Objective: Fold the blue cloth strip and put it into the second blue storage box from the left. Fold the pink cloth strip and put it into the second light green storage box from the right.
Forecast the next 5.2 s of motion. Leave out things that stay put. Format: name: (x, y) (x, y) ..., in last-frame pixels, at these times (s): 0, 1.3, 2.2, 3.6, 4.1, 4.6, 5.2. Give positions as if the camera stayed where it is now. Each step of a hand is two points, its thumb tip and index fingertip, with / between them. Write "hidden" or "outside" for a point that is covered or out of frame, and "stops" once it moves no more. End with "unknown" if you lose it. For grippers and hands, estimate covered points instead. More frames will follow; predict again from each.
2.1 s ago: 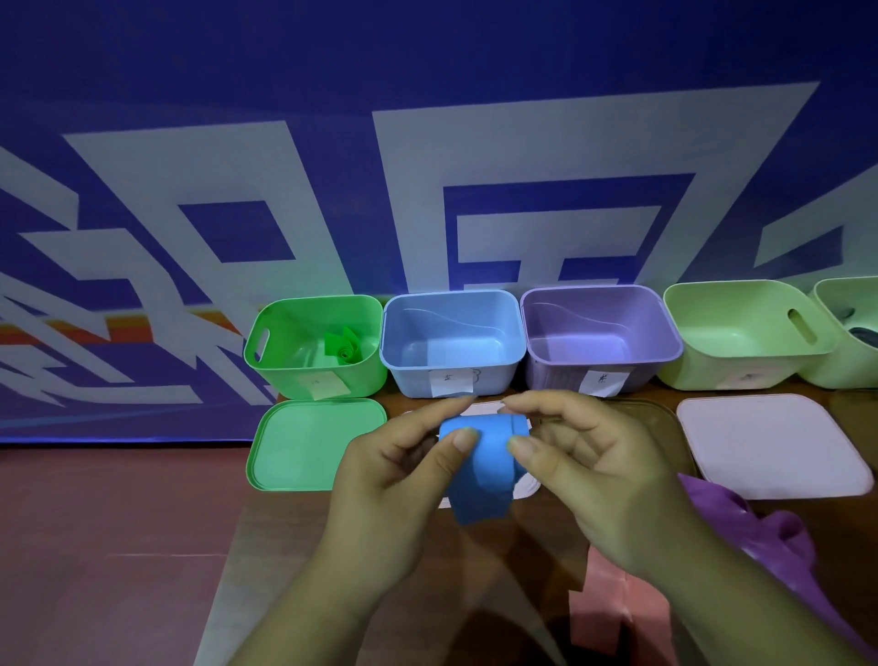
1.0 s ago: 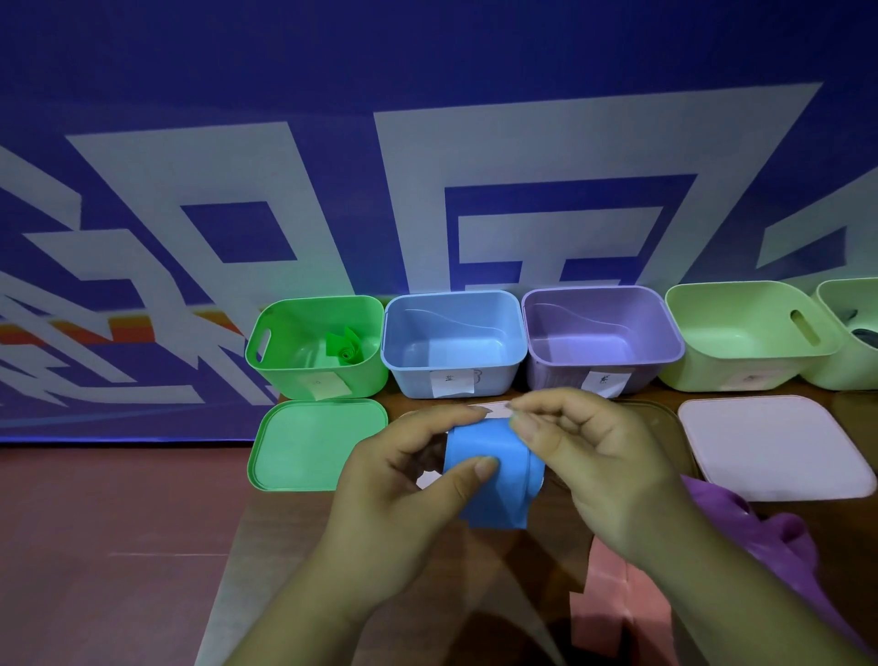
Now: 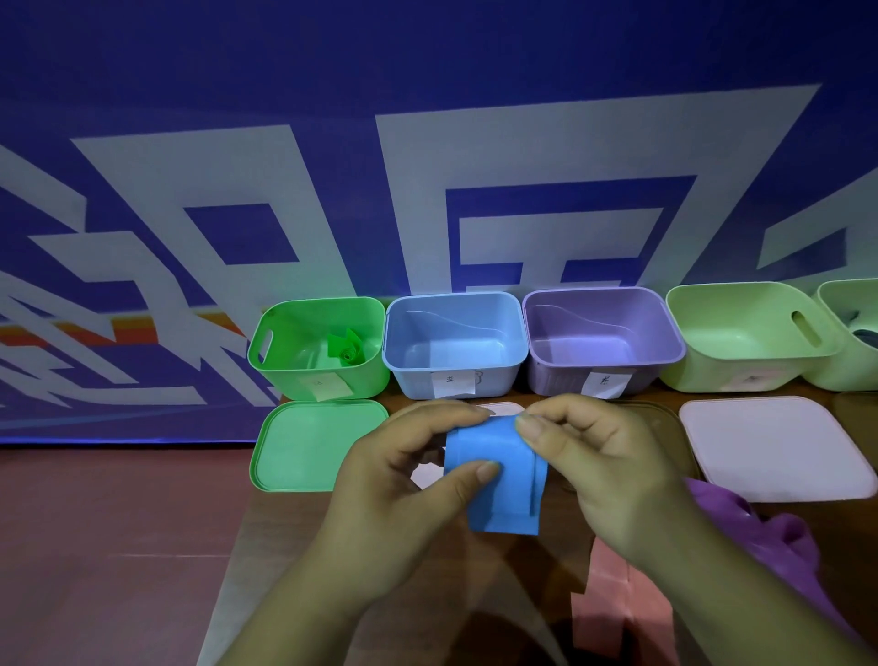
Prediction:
blue cloth strip: (499, 472) (488, 448) (474, 385) (468, 356) (458, 349) stops
left hand: (489, 460)/(485, 410) (481, 454)/(482, 416) (468, 379)/(469, 357) (473, 351)/(471, 326) (514, 405)/(504, 364) (619, 564)/(609, 498) (616, 638)/(597, 575)
right hand: (515, 419)/(511, 427) (500, 429)/(503, 408) (499, 381)/(498, 358) (501, 350)/(512, 322) (564, 418)/(578, 381) (696, 591)/(693, 532) (662, 637)/(662, 586)

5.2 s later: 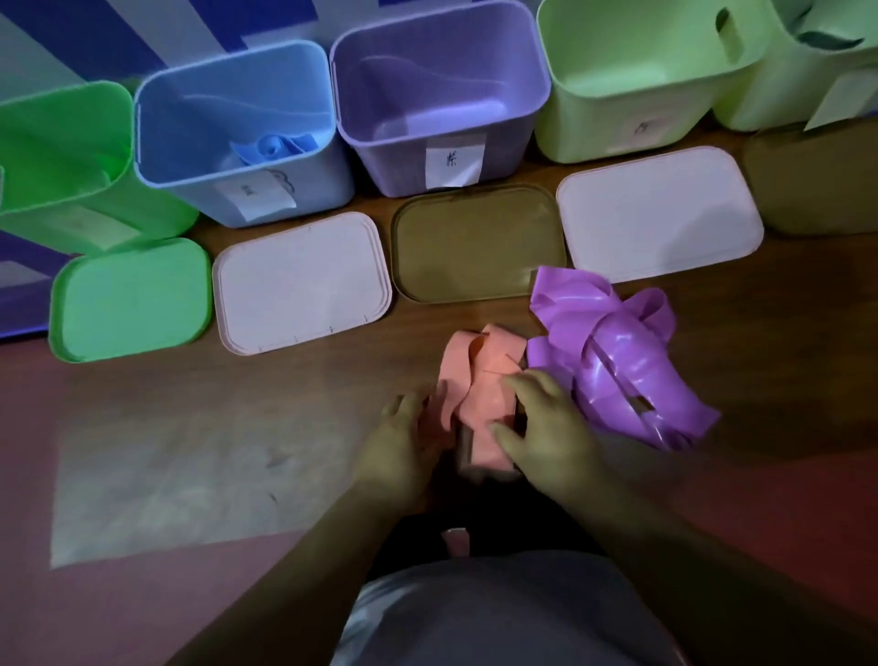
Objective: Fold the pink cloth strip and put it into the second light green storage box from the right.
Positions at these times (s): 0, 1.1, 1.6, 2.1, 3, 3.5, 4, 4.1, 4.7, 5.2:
pink cloth strip: (477, 391) (480, 393) (462, 381) (459, 391) (339, 358) (328, 355) (286, 409) (257, 421) (230, 408) (244, 391)
pink cloth strip: hidden hidden hidden (458, 445) (470, 426) (423, 408) (163, 480) (105, 510) hidden hidden
left hand: (448, 439)/(436, 387) (427, 408)/(421, 364) (396, 372)/(401, 362) (431, 369)/(442, 347) (294, 338)/(306, 354) (280, 344)/(296, 353) (174, 369)/(196, 358) (138, 382)/(181, 367) (68, 389)/(125, 380) (109, 391)/(114, 363)
right hand: (493, 430)/(504, 384) (502, 394)/(510, 372) (510, 385)/(505, 365) (469, 369)/(459, 345) (474, 397)/(469, 370) (418, 405)/(415, 395) (198, 425)/(182, 412) (163, 429)/(140, 420) (104, 414)/(73, 403) (148, 377)/(107, 352)

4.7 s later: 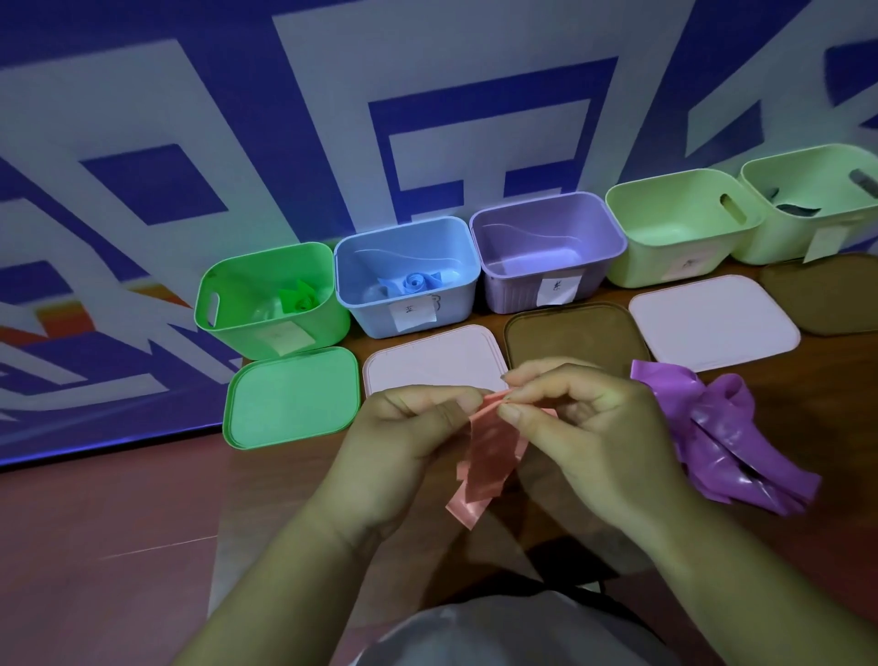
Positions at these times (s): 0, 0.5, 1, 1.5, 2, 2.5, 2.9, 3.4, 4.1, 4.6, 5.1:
pink cloth strip: (494, 439) (498, 425) (463, 411) (461, 396) (459, 396) (439, 385) (409, 378) (397, 424) (402, 423) (406, 397) (409, 412)
pink cloth strip: (468, 504) (468, 504) (499, 455) (498, 459) (497, 452) (504, 371) (445, 385) (403, 441) (406, 441) (408, 412) hidden
left hand: (466, 402)/(490, 399) (480, 406)/(493, 386) (450, 382)/(463, 381) (448, 371)/(461, 372) (443, 373)/(460, 372) (419, 355)/(431, 352) (395, 352)/(406, 342) (379, 380)/(402, 369) (389, 373)/(416, 360) (392, 359)/(413, 351) (403, 373)/(429, 365)
right hand: (505, 411)/(508, 398) (503, 397)/(513, 373) (538, 424)/(542, 412) (543, 432)/(546, 414) (538, 416)/(535, 392) (510, 386)/(504, 344) (462, 368)/(457, 346) (401, 401)/(402, 387) (388, 396)/(406, 382) (406, 390)/(410, 384) (415, 365)/(419, 352)

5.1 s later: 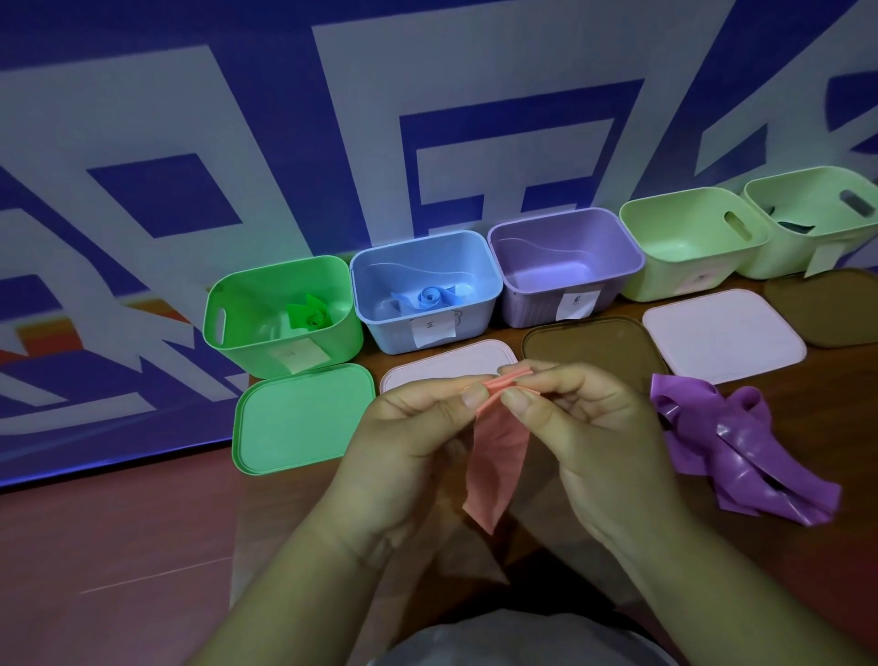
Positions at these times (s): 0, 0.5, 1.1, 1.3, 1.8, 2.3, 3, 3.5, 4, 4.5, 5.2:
pink cloth strip: (498, 445) (507, 435) (574, 412) (628, 400) (679, 380) (664, 367) (646, 358) (646, 359) (656, 358) stops
left hand: (485, 402)/(506, 392) (495, 403)/(498, 382) (547, 375)/(566, 371) (602, 384)/(606, 355) (649, 355)/(657, 328) (635, 339)/(643, 320) (632, 334)/(633, 302) (622, 336)/(631, 313) (632, 320)/(640, 298) (662, 342)/(649, 303) (652, 337)/(644, 302)
right hand: (506, 395)/(513, 382) (511, 391)/(526, 376) (580, 370)/(589, 345) (609, 360)/(624, 342) (674, 361)/(681, 333) (666, 342)/(668, 316) (635, 326)/(640, 310) (640, 328)/(643, 315) (650, 329)/(648, 299) (655, 319)/(658, 305) (647, 319)/(653, 315)

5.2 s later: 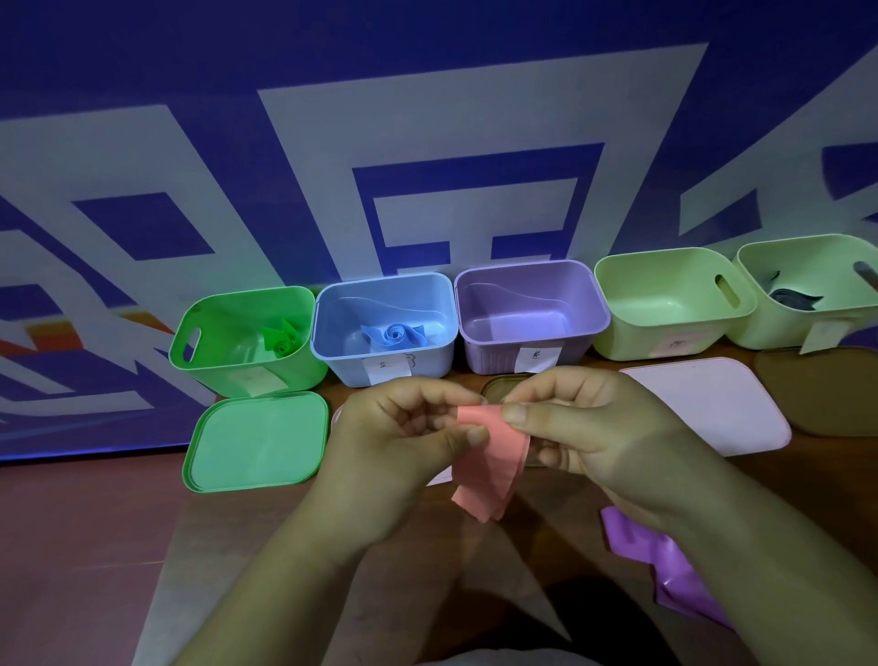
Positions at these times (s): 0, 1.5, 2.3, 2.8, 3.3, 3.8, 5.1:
pink cloth strip: (490, 459) (480, 451) (492, 449) (486, 444) (481, 442) (487, 441) (493, 441)
left hand: (486, 438)/(484, 400) (476, 424)/(473, 390) (481, 433)/(481, 386) (481, 420)/(478, 387) (473, 399)/(471, 390) (480, 420)/(474, 380) (484, 429)/(473, 385)
right hand: (491, 416)/(499, 412) (484, 438)/(492, 404) (491, 394)/(501, 386) (497, 396)/(496, 387) (501, 429)/(496, 387) (503, 401)/(502, 383) (510, 407)/(499, 387)

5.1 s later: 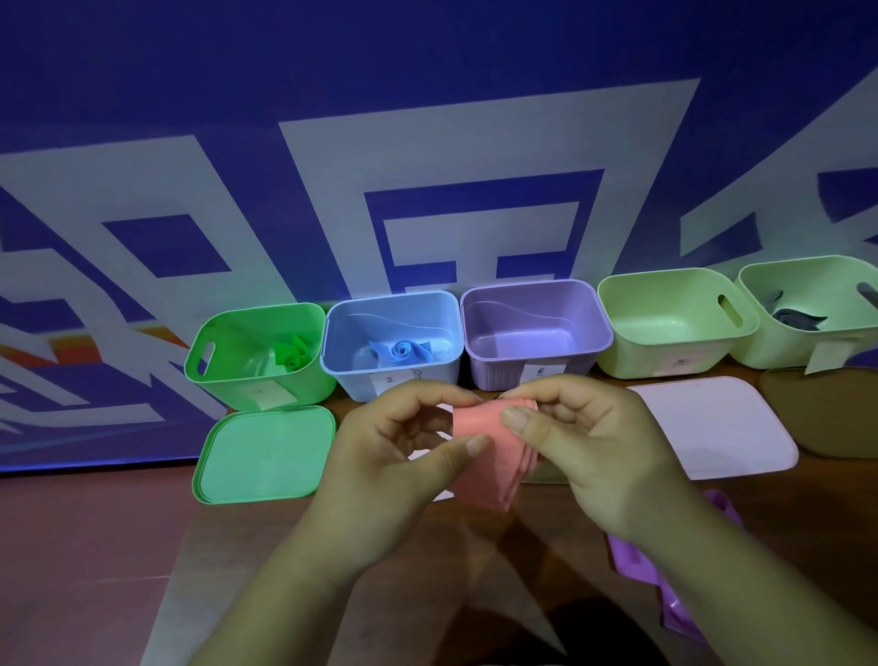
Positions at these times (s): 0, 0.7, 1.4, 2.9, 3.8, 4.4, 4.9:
pink cloth strip: (494, 452) (487, 448) (495, 467) (499, 449) (488, 441) (471, 440) (461, 439)
left hand: (486, 440)/(475, 398) (472, 423)/(473, 408) (486, 441)/(477, 406) (486, 441)/(479, 392) (468, 421)/(471, 406) (456, 444)/(461, 413) (453, 446)/(452, 419)
right hand: (511, 420)/(500, 401) (495, 443)/(495, 399) (499, 415)/(496, 411) (506, 421)/(503, 398) (499, 446)/(494, 409) (484, 420)/(478, 407) (484, 441)/(482, 417)

